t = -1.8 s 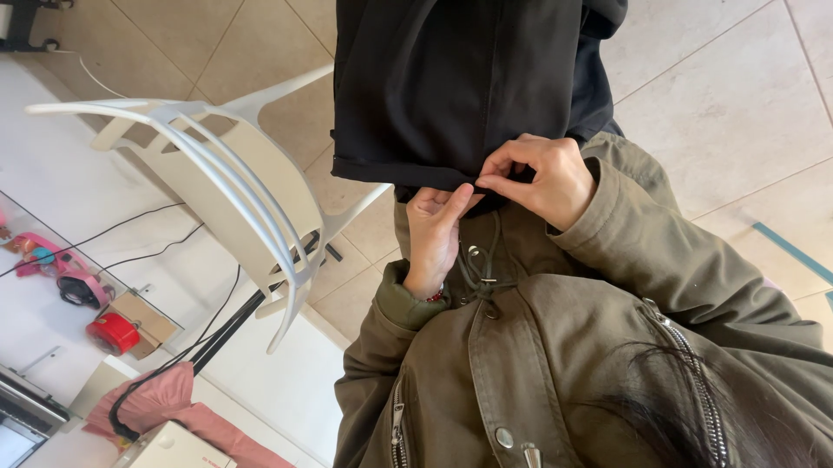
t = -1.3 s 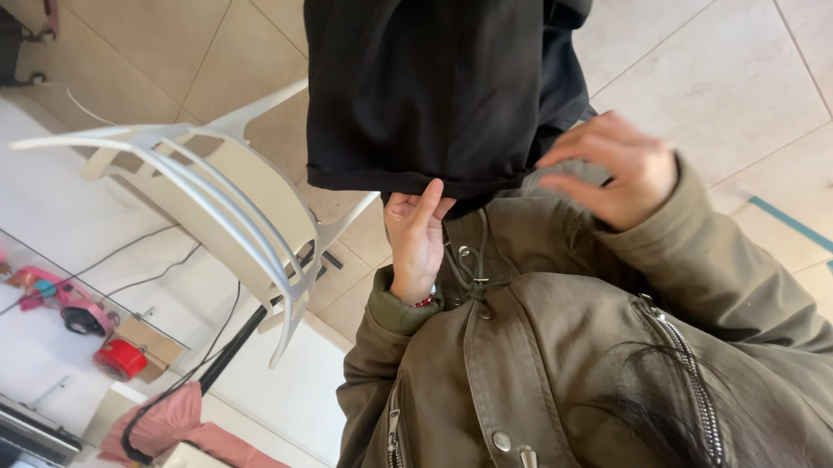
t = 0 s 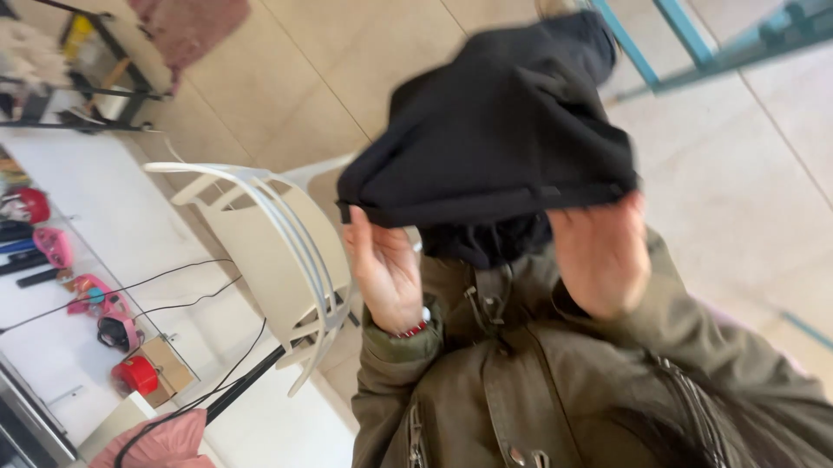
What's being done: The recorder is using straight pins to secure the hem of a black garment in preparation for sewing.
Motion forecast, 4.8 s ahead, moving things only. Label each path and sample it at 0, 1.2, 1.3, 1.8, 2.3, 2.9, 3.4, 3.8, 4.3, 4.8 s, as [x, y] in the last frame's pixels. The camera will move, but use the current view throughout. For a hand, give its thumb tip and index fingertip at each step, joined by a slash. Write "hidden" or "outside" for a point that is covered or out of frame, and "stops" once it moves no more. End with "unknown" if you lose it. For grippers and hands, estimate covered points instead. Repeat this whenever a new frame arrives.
left hand: [350, 215]/[358, 201] [444, 190]/[439, 191] [443, 192]/[439, 180] [425, 194]/[440, 182] [435, 199]/[439, 198] [454, 202]/[440, 173] [451, 196]/[428, 166] [443, 193]/[422, 164] [434, 180]/[407, 156] [438, 181]/[412, 159]
right hand: [639, 202]/[598, 142] [575, 238]/[572, 239] [505, 224]/[508, 211] [461, 195]/[464, 183] [464, 193]/[464, 182] [468, 191]/[471, 182] [518, 180]/[519, 169] [554, 215]/[553, 206] [561, 229]/[553, 220] [554, 232]/[549, 218]

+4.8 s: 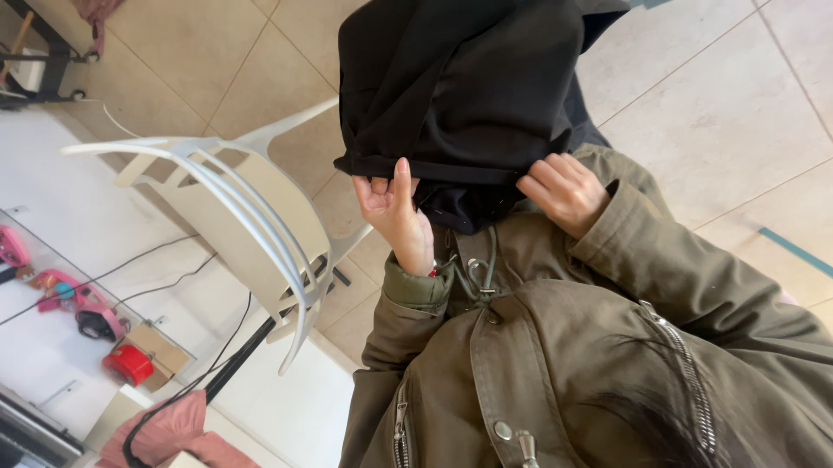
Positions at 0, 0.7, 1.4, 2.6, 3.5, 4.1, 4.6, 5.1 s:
black garment: [462, 104] [473, 106] [481, 105] [454, 87] [443, 84] [457, 85] [471, 89] [477, 85]
silver straight pin: hidden hidden hidden hidden hidden [424, 166] [430, 153] [435, 152]
left hand: [402, 164]/[371, 145] [396, 169]/[374, 154] [406, 161]/[385, 145] [390, 166]/[358, 142] [395, 152]/[357, 127] [407, 158]/[372, 137] [414, 159]/[373, 136] [430, 163]/[386, 144]
right hand: [537, 196]/[529, 183] outside outside outside [522, 187]/[519, 180] [433, 160]/[431, 152] [442, 157]/[441, 150] [444, 152]/[445, 146]

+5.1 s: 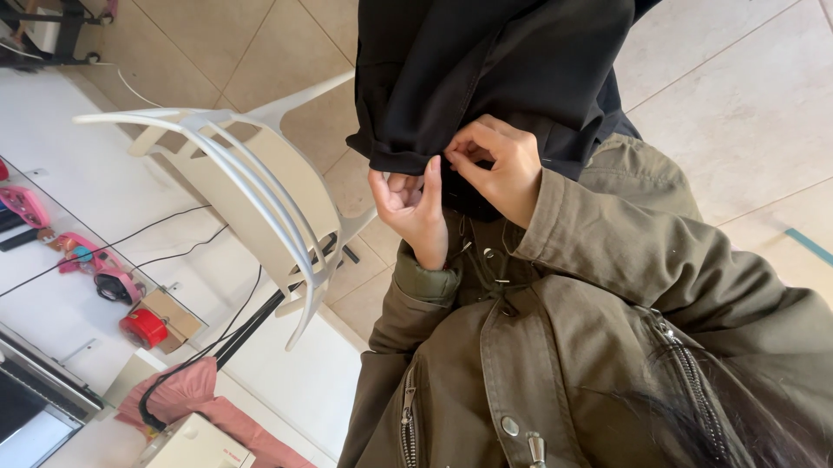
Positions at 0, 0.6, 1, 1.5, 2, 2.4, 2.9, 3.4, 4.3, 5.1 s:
black garment: [489, 85] [493, 84] [492, 85] [491, 85] [491, 85] [489, 89] [488, 94] [495, 91] [505, 93] [508, 89]
silver straight pin: [441, 153] [443, 156] [443, 158] [445, 161] [441, 159] [440, 150] [442, 151] [425, 126] [416, 125] hidden
left hand: [436, 164]/[392, 143] [428, 158]/[385, 132] [429, 156]/[398, 126] [427, 157]/[398, 127] [426, 155]/[399, 127] [414, 161]/[394, 134] [421, 149]/[426, 144] [403, 124]/[402, 103] [467, 158]/[434, 115] [482, 149]/[433, 107]
right hand: [451, 154]/[452, 148] [454, 154]/[453, 147] [453, 158]/[458, 148] [455, 163]/[460, 152] [456, 164]/[467, 159] [549, 171]/[556, 154] [562, 174]/[558, 165] [556, 198]/[554, 186] [549, 195]/[557, 193] [539, 190]/[548, 193]

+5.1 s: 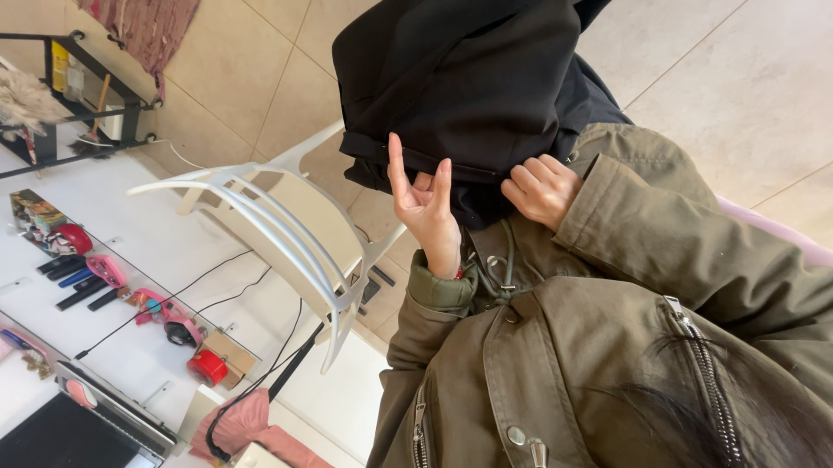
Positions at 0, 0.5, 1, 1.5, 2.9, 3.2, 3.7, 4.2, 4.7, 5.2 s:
black garment: [462, 101] [463, 95] [453, 111] [443, 103] [449, 86] [465, 52] [470, 83] [467, 90] [470, 89] [474, 87]
silver straight pin: hidden hidden hidden hidden hidden hidden hidden [396, 132] [401, 136] [426, 153]
silver straight pin: hidden hidden hidden outside hidden hidden hidden [475, 156] [477, 153] [482, 156]
left hand: [447, 163]/[393, 133] [449, 180]/[400, 151] [440, 180]/[389, 151] [436, 173]/[387, 144] [441, 158]/[396, 127] [451, 130]/[403, 92] [462, 139]/[409, 101] [460, 151]/[406, 119] [465, 152]/[411, 120] [473, 158]/[440, 138]
right hand: [519, 190]/[527, 191] [557, 222]/[544, 198] outside unknown

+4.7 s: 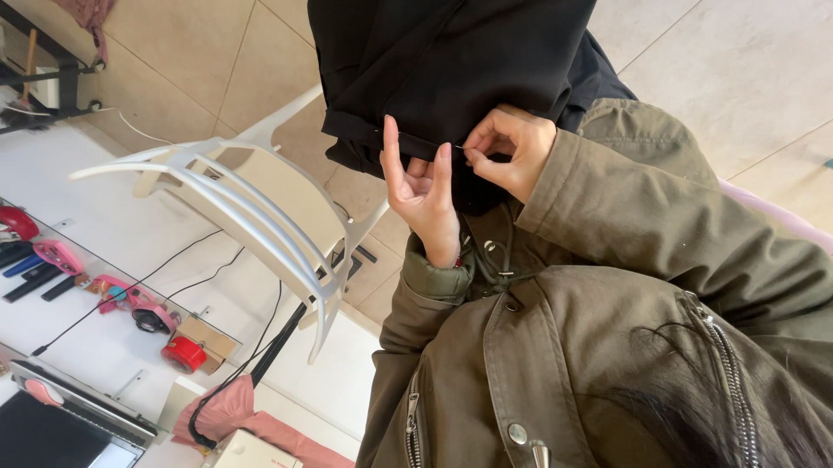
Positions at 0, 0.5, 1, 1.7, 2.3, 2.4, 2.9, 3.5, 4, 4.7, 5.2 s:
black garment: [450, 81] [455, 78] [457, 79] [457, 81] [451, 83] [448, 80] [449, 85] [427, 79] [431, 81] [348, 112] [426, 86]
silver straight pin: [379, 130] [405, 147] [388, 124] [394, 123] [380, 128] [379, 129] [408, 147] hidden hidden hidden hidden
silver straight pin: [458, 147] [463, 150] [461, 154] [465, 157] [456, 156] [456, 160] [473, 163] hidden hidden hidden hidden
left hand: [446, 148]/[389, 114] [455, 153]/[419, 134] [450, 147]/[403, 111] [456, 148]/[409, 108] [439, 157]/[387, 115] [438, 160]/[387, 115] [418, 169]/[375, 127] [446, 197]/[408, 137] [359, 112]/[335, 64] [261, 230]/[221, 210] [340, 188]/[369, 209]
right hand: [470, 155]/[472, 146] [471, 153]/[472, 139] [473, 152]/[476, 142] [477, 151]/[485, 146] [519, 157]/[544, 141] [506, 176]/[539, 156] [548, 182]/[557, 187] [499, 159]/[509, 157] [646, 67]/[677, 86] [513, 97]/[507, 100] [536, 117]/[542, 126]

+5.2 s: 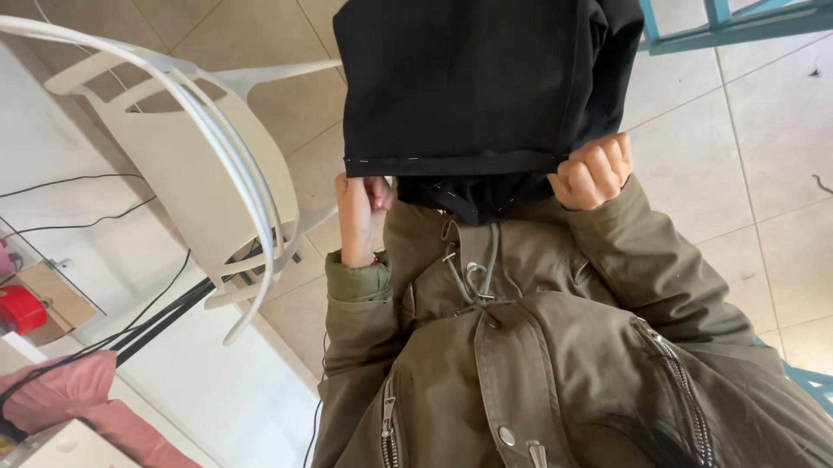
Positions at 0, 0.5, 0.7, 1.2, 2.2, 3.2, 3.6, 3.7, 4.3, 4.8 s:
left hand: [355, 157]/[373, 189] [449, 182]/[440, 165] [445, 203]/[456, 188] [445, 189]/[453, 176] [423, 179]/[424, 173] [365, 170]/[381, 175] [316, 157]/[339, 122] [325, 159]/[344, 125] [372, 169]/[393, 143] [369, 167]/[395, 138]
right hand: [564, 163]/[574, 170] [560, 159]/[566, 163] [563, 155]/[571, 163] [567, 157]/[572, 165] [562, 181]/[567, 184] [544, 187]/[540, 184] [556, 192]/[555, 182] [549, 196]/[545, 185] [531, 182]/[539, 174] [496, 173]/[501, 158]

